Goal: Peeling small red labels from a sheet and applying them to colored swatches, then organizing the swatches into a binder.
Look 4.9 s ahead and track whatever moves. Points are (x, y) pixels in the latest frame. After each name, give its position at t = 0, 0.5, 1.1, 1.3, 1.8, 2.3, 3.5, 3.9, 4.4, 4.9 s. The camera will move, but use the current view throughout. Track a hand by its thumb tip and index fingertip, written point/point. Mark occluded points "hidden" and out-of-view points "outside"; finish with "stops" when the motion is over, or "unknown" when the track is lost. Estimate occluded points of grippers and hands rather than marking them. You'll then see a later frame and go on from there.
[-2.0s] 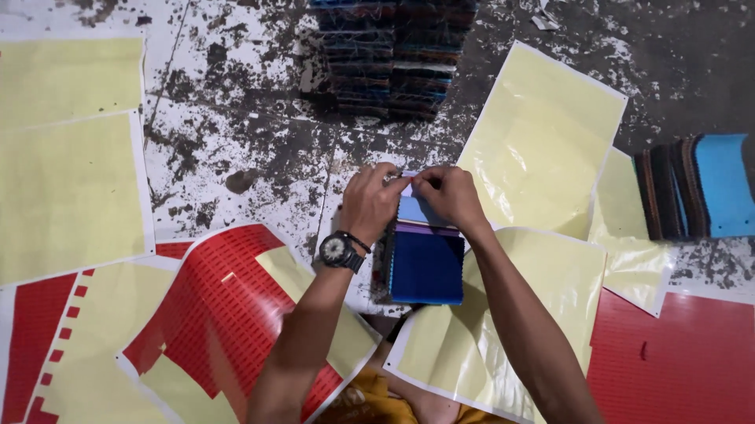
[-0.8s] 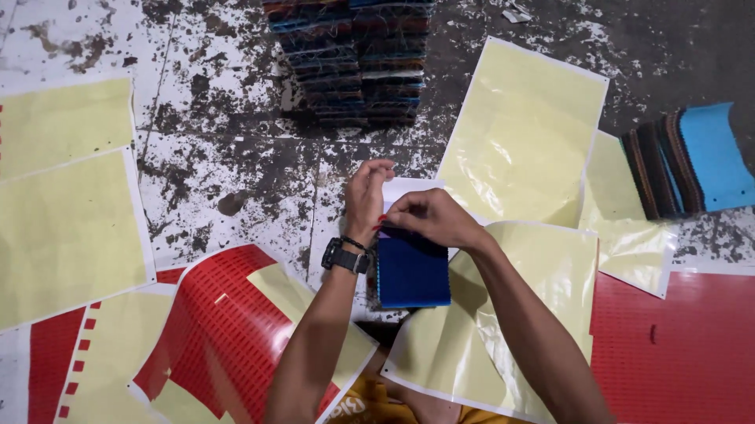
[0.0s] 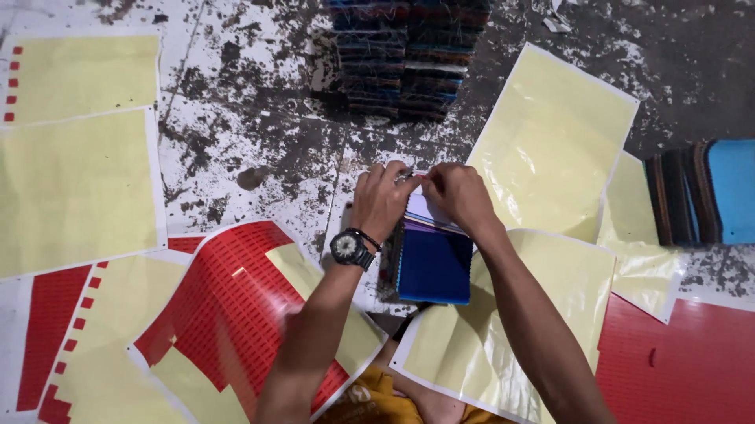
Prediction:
fabric swatch book: (433, 241) (439, 238) (449, 242) (449, 242) (436, 239) (437, 238) (435, 239) (434, 240) (443, 251) (435, 242)
small red label: hidden hidden (418, 212) (427, 187) hidden hidden hidden hidden hidden hidden
left hand: (401, 180)/(418, 181) (392, 180)/(412, 169) (412, 158)/(423, 152) (387, 160)/(394, 150) (401, 178)/(419, 181) (393, 182)/(411, 172) (405, 174)/(406, 194) (416, 177)/(418, 196) (445, 212)/(455, 195) (613, 367)/(641, 352)
right hand: (425, 185)/(429, 183) (442, 182)/(446, 189) (424, 217)/(420, 213) (438, 194)/(432, 190) (423, 183)/(422, 181) (436, 183)/(437, 182) (439, 202)/(436, 185) (433, 299)/(427, 279) (525, 304)/(539, 275) (604, 388)/(597, 359)

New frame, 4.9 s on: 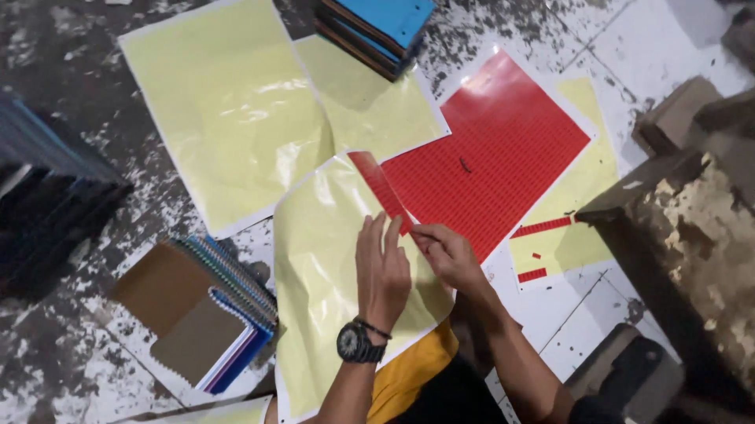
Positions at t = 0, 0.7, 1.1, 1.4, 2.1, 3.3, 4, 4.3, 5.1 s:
small red label: hidden hidden hidden (398, 244) (371, 223) (362, 209) (342, 213) (341, 215) (331, 220)
small red label: hidden hidden hidden hidden (395, 245) (369, 211) (364, 217) (362, 218) (367, 236)
small red label: hidden hidden hidden hidden hidden (387, 232) (371, 227) (371, 228) (378, 243)
left hand: (398, 245)/(399, 215) (389, 259)/(383, 235) (391, 259)/(383, 236) (394, 247)/(393, 244) (395, 245)/(368, 224) (388, 240)/(364, 213) (383, 236)/(358, 220) (384, 237)/(357, 221) (336, 246)/(327, 223)
right hand: (431, 244)/(409, 230) (391, 243)/(403, 235) (397, 242)/(403, 239) (407, 233)/(405, 227) (397, 257)/(396, 242) (390, 227)/(396, 222) (386, 226)/(394, 215) stops

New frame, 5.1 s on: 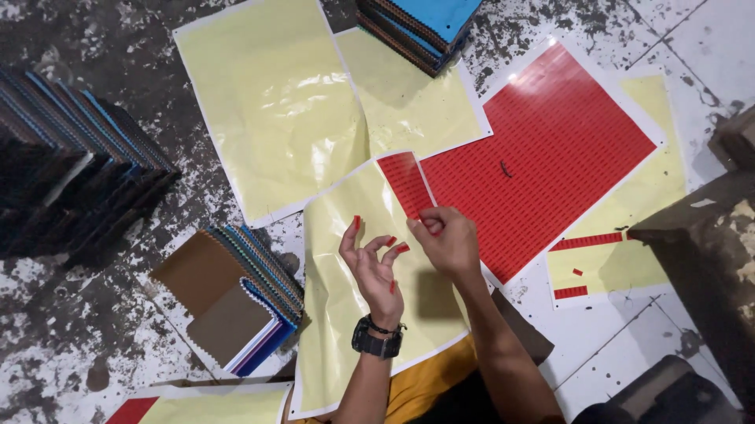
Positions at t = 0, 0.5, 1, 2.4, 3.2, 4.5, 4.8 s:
fabric swatch book: (229, 299) (229, 299) (229, 299) (228, 297) (234, 292) (240, 287) (240, 291)
yellow backing sheet with a strip of red labels: (383, 283) (377, 285) (367, 277) stops
small red label: (356, 221) (358, 224) (338, 245) (166, 268) hidden hidden hidden
small red label: (392, 240) (392, 239) (358, 255) hidden hidden (176, 255) (178, 255)
small red label: (402, 249) (404, 247) (369, 271) hidden hidden hidden hidden
small red label: (393, 286) (388, 287) (360, 323) hidden hidden hidden hidden
left hand: (359, 249)/(353, 223) (353, 252)/(358, 225) (324, 277)/(351, 251) (160, 293)/(160, 288) (165, 291)/(161, 274) (162, 284)/(166, 271) (169, 284)/(171, 272)
right hand: (413, 228)/(423, 218) (416, 228)/(424, 223) (401, 278)/(405, 258) (172, 264)/(177, 261) (183, 259)/(173, 256) (188, 256)/(189, 252) (194, 253)/(174, 241)

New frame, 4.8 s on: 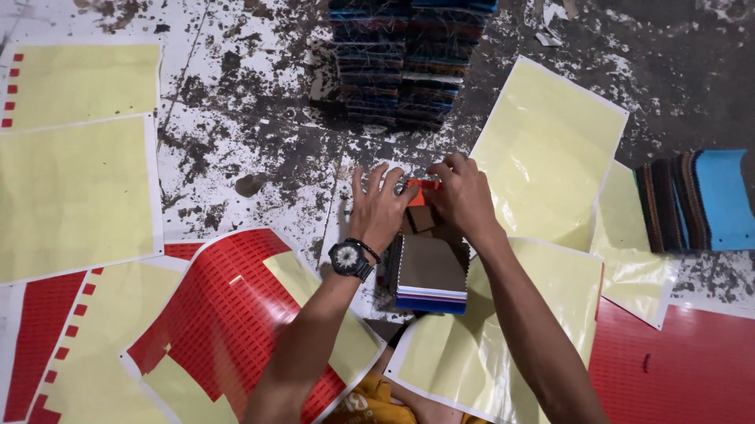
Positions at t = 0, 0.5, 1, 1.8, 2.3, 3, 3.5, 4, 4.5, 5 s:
left hand: (404, 196)/(413, 190) (389, 191)/(403, 163) (398, 192)/(416, 169) (402, 192)/(417, 188) (381, 183)/(396, 164) (405, 190)/(419, 170) (408, 191)/(422, 173) (401, 192)/(414, 189) (393, 191)/(412, 183) (413, 168)/(425, 162)
right hand: (431, 194)/(431, 173) (423, 211)/(429, 199) (423, 197)/(423, 195) (430, 193)/(431, 176) (427, 186)/(431, 188) (425, 196)/(424, 192) (422, 198)/(422, 194) (424, 192)/(426, 192) (426, 193)/(429, 189) (421, 206)/(417, 198)

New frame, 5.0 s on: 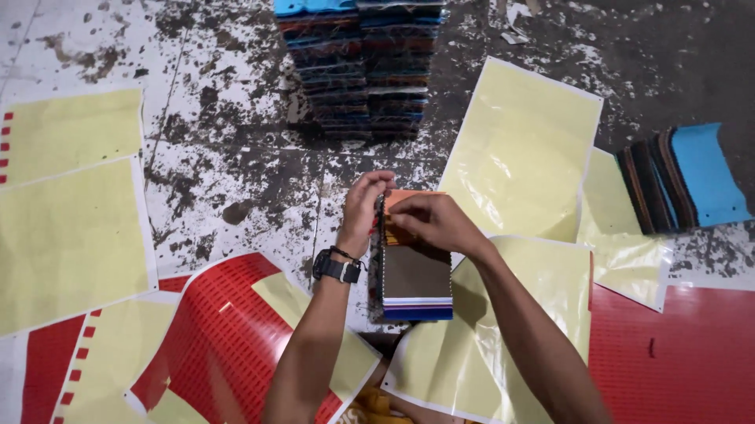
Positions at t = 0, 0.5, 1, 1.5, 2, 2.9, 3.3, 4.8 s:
small red label: (387, 219) (396, 200) (390, 194) hidden hidden hidden hidden hidden
small red label: (374, 227) hidden hidden hidden (389, 221) (395, 196) hidden hidden
left hand: (382, 181)/(393, 174) (362, 189)/(367, 181) (383, 208)/(389, 202) (375, 201)/(387, 194) (385, 175)/(404, 165) (377, 203)/(377, 187) (391, 199)/(385, 185) (381, 186)/(399, 186)
right hand: (392, 218)/(389, 210) (402, 201)/(402, 200) (397, 200)/(399, 198) (406, 203)/(409, 196) (396, 224)/(392, 218) (400, 202)/(401, 202) (402, 204)/(403, 203) (413, 210)/(407, 186)

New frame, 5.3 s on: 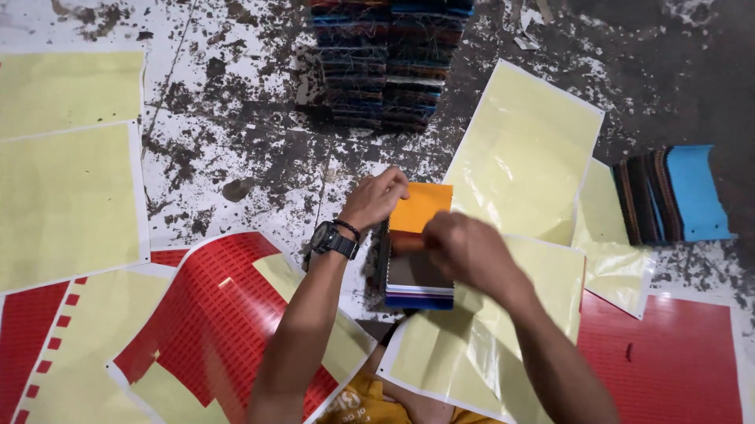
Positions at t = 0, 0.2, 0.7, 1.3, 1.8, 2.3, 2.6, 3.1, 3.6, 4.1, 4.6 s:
yellow backing sheet with a strip of red labels: (486, 330) (486, 330) (486, 330) (485, 343) (483, 354) (476, 357) (472, 357) (474, 359) (482, 360) stops
small red label: hidden hidden hidden hidden hidden (572, 340) (569, 325) (572, 312) (578, 304) (584, 300) (579, 287)
small red label: hidden hidden hidden hidden hidden hidden hidden (560, 333) (578, 308) (588, 309) (577, 298)
small red label: hidden hidden hidden hidden hidden hidden hidden hidden hidden (585, 331) (582, 308)
left hand: (406, 189)/(410, 191) (404, 192)/(410, 195) (421, 210)/(426, 197) (582, 339)/(601, 311) (564, 347)/(577, 326) (571, 340)/(567, 335) (567, 333)/(568, 320) (574, 339)/(571, 308) (573, 339)/(573, 299) (584, 330)/(578, 295) (587, 333)/(575, 286)
right hand: (435, 256)/(429, 241) (422, 277)/(421, 277) (466, 308)/(475, 275) (595, 348)/(594, 332) (563, 335)/(579, 337) (560, 351)/(571, 340) (561, 331)/(569, 334) (569, 332)/(578, 334) (573, 332)/(580, 335) (599, 336)/(590, 323) (567, 325)/(573, 324)

